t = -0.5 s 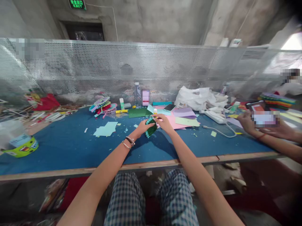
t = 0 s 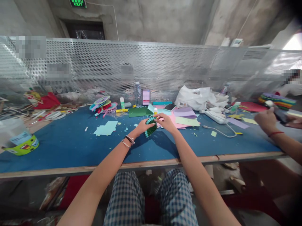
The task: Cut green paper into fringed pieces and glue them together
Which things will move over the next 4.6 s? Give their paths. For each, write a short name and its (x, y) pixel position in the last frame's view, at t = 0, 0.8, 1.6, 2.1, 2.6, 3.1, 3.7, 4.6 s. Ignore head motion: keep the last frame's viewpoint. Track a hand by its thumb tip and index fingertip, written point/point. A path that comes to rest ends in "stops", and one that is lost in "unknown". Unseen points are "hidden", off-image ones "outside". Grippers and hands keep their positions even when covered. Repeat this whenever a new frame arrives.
green fringed paper piece: (151, 127) (151, 127) (150, 125) (148, 123) (153, 116) (148, 117) (151, 118) (153, 121)
left hand: (155, 124)/(154, 122) (155, 124)/(154, 122) (154, 122)/(153, 120) (149, 117)/(149, 115) (153, 118)/(156, 121) (148, 115)/(149, 118) (151, 117)/(152, 122) (153, 121)/(152, 127)
right hand: (156, 120)/(154, 117) (156, 118)/(155, 117) (155, 119)/(155, 113) (150, 127)/(149, 118) (156, 118)/(156, 117) (151, 122)/(148, 119) (152, 121)/(151, 115) (153, 124)/(151, 118)

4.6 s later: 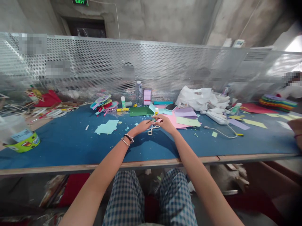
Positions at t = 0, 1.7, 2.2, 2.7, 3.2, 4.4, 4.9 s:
green fringed paper piece: (154, 121) hidden hidden (117, 113) (118, 113) (123, 113) (124, 114)
yellow glue stick with white top: (157, 112) (157, 112) (156, 114) (156, 115) (148, 114) (141, 117) (141, 117)
right hand: (154, 123)/(152, 118) (129, 130)/(128, 130) (151, 110)/(147, 109) (158, 109)/(155, 108) (150, 117)/(152, 112) (144, 121)/(144, 118) (148, 121)/(146, 121)

